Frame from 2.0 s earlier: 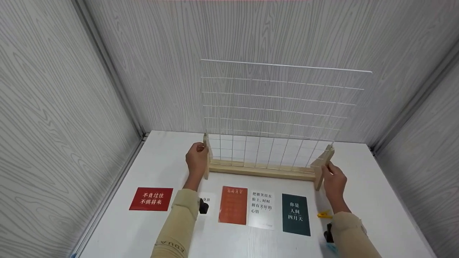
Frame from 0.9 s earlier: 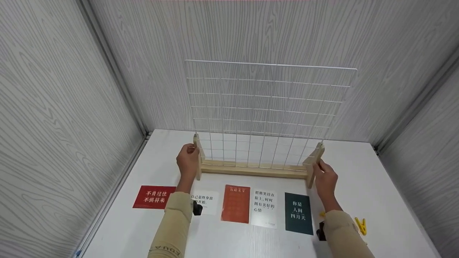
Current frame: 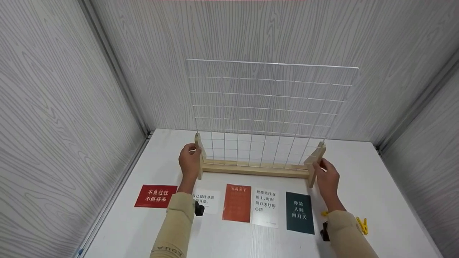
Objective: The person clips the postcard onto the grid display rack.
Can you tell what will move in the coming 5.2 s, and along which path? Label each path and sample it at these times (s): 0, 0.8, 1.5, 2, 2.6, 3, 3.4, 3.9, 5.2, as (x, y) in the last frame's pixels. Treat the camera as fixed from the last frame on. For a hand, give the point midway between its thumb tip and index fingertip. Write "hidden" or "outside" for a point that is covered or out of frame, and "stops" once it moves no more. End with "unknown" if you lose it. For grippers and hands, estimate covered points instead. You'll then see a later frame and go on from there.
left hand: (195, 142) (211, 151) (265, 173) (287, 187) (293, 189) (291, 190) stops
right hand: (315, 156) (333, 159) (346, 181) (336, 188) (333, 198) (330, 202) (327, 204) stops

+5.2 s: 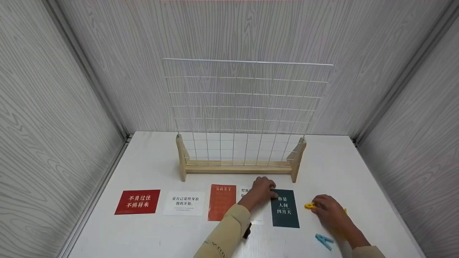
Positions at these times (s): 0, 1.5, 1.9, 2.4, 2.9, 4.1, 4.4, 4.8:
yellow clothespin: (311, 206) (310, 205) (310, 204) (312, 200) (313, 199) (310, 194) stops
right hand: (307, 200) (306, 200) (306, 198) (308, 195) (310, 193) (308, 190) stops

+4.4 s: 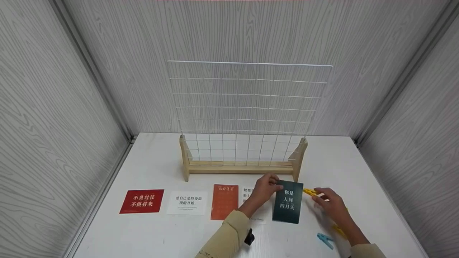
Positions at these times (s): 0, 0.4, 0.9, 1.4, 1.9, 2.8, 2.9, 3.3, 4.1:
dark green postcard: (288, 201) (288, 201) (279, 206) (281, 206) (276, 199) (262, 190) (259, 188) (241, 171) (206, 143)
yellow clothespin: (311, 192) (311, 191) (311, 191) (310, 189) (307, 183) (292, 174) (291, 171) (282, 163) (263, 146)
left hand: (277, 179) (278, 181) (279, 181) (278, 183) (271, 179) (250, 171) (245, 169) (227, 159) (188, 128)
right hand: (309, 188) (309, 187) (309, 187) (309, 185) (305, 180) (292, 171) (290, 168) (282, 160) (265, 144)

